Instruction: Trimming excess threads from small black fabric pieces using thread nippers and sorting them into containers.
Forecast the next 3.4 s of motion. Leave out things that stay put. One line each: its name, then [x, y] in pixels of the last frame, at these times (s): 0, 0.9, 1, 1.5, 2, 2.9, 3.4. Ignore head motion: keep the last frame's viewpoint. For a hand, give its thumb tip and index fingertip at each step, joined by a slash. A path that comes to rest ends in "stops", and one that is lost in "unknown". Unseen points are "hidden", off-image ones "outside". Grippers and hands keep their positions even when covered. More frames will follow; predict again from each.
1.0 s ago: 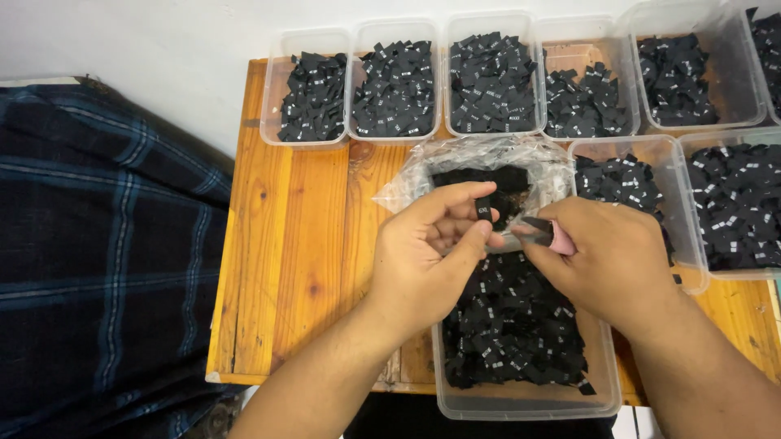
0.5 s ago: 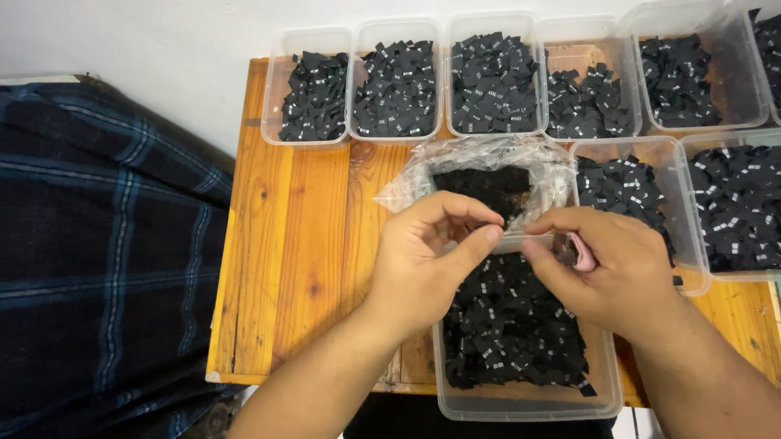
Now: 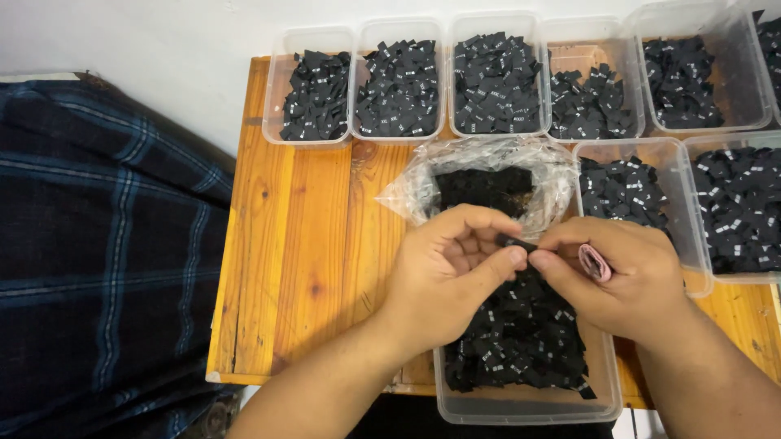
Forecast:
small black fabric size label: [517, 244] [536, 252] [536, 253] [534, 253] [505, 229] [480, 214] [370, 135]
pink-handled thread nippers: [593, 262] [598, 263] [599, 263] [598, 262] [568, 254] [588, 230] [588, 222]
left hand: [522, 257]/[518, 231] [527, 257]/[526, 249] [529, 260]/[529, 252] [530, 257]/[533, 246] [499, 236]/[505, 226] [462, 215]/[490, 188] [372, 151]/[365, 122]
right hand: [533, 254]/[543, 251] [543, 264]/[540, 242] [541, 259]/[542, 248] [543, 259]/[545, 250] [577, 271]/[532, 245] [592, 238]/[562, 231] [592, 231]/[565, 221]

